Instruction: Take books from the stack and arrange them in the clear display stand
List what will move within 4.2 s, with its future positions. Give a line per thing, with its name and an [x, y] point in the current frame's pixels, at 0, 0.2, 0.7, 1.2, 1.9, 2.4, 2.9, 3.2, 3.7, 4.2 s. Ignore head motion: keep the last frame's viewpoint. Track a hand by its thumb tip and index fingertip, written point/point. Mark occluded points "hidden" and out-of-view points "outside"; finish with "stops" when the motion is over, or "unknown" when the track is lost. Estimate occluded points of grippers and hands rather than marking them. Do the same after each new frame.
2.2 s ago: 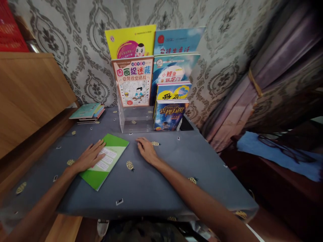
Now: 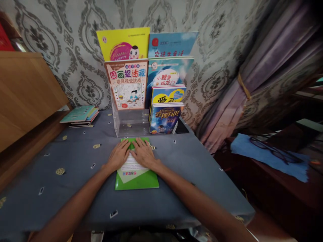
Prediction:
left hand: [128, 150]/[131, 143] [129, 150]/[131, 143] [129, 150]/[130, 144] [128, 150]/[131, 144] [129, 150]/[133, 145] [148, 168]/[152, 162] [150, 191]/[158, 188] [149, 189]/[159, 187] [148, 181]/[156, 180] [145, 174]/[150, 166]
right hand: [131, 150]/[132, 142] [135, 151]/[138, 141] [140, 151]/[142, 142] [146, 146]/[144, 147] [148, 142]/[146, 147] [148, 141]/[147, 146] [149, 140]/[147, 145] [149, 141]/[147, 146] [148, 144]/[144, 142] [147, 145]/[144, 145]

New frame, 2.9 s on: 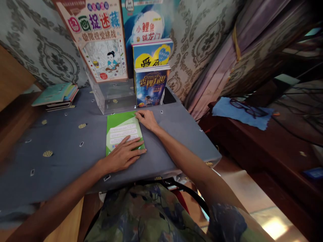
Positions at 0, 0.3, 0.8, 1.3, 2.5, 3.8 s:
green book with white text panel: [124, 134] [124, 134] [123, 130] [124, 130] [147, 128] [144, 131]
left hand: [139, 156]/[147, 152] [138, 154]/[147, 151] [137, 149]/[145, 146] [133, 143]/[139, 136] [139, 131]/[141, 120] [139, 128]/[138, 121]
right hand: [136, 113]/[135, 119] [136, 113]/[135, 119] [135, 116]/[132, 116] [135, 118]/[132, 119] [154, 117]/[149, 113] [162, 126]/[156, 123]

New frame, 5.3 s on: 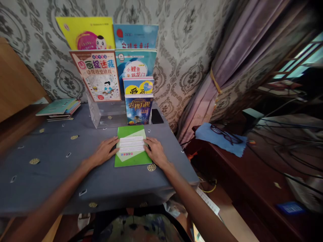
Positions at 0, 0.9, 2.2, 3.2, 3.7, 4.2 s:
green book with white text panel: [132, 145] [133, 145] [123, 151] stops
left hand: [118, 148]/[120, 140] [146, 166]/[142, 150] [146, 144]/[141, 139] [143, 138]/[140, 142] [145, 140]/[140, 142] [134, 153]/[136, 146]
right hand: [145, 146]/[142, 140] [149, 143]/[145, 141] [153, 131]/[148, 128] [153, 130]/[148, 127] [151, 131]/[146, 128] [147, 137]/[145, 136]

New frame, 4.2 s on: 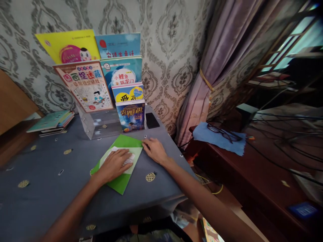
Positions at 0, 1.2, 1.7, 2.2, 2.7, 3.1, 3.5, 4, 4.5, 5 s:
green book with white text panel: [118, 162] [123, 153] stops
left hand: [130, 164]/[132, 155] [128, 172]/[131, 167] [130, 175]/[131, 169] [128, 172]/[131, 167] [129, 174]/[131, 168] [132, 167]/[132, 166] [138, 142]/[137, 138] [136, 159]/[140, 150] [127, 165]/[134, 156] [114, 142]/[118, 137]
right hand: [143, 144]/[141, 143] [137, 148]/[133, 145] [138, 152]/[134, 151] [138, 150]/[135, 154] [138, 154]/[135, 154] [140, 171]/[134, 166] [141, 171]/[135, 166] [142, 171]/[135, 165] [142, 171]/[136, 164] [123, 170]/[121, 168]

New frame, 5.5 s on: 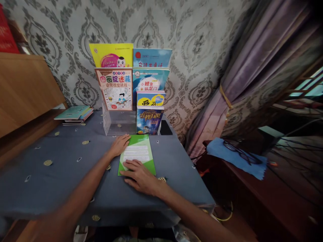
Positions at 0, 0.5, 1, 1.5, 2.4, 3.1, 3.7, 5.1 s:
left hand: [128, 141]/[131, 137] [128, 142]/[131, 138] [126, 142]/[129, 140] [126, 145]/[128, 141] [124, 144]/[126, 140] [132, 143]/[133, 139] [141, 142]/[145, 138] [144, 142]/[147, 138]
right hand: [125, 181]/[120, 174] [141, 161]/[140, 151] [143, 147]/[141, 142] [143, 148]/[142, 142] [143, 149]/[142, 143] [143, 149]/[141, 143] [143, 149]/[143, 141] [147, 143]/[145, 138]

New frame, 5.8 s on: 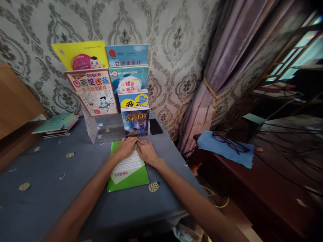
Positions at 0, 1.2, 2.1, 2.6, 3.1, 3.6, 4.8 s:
left hand: [135, 144]/[139, 140] [134, 144]/[138, 140] [125, 145]/[129, 141] [112, 148]/[115, 143] [111, 148]/[115, 143] [111, 149]/[115, 143] [111, 149]/[114, 146]
right hand: [137, 147]/[135, 143] [139, 147]/[136, 144] [138, 144]/[135, 141] [138, 143]/[135, 141] [139, 148]/[136, 145] [142, 160]/[138, 156] [150, 187]/[142, 180]

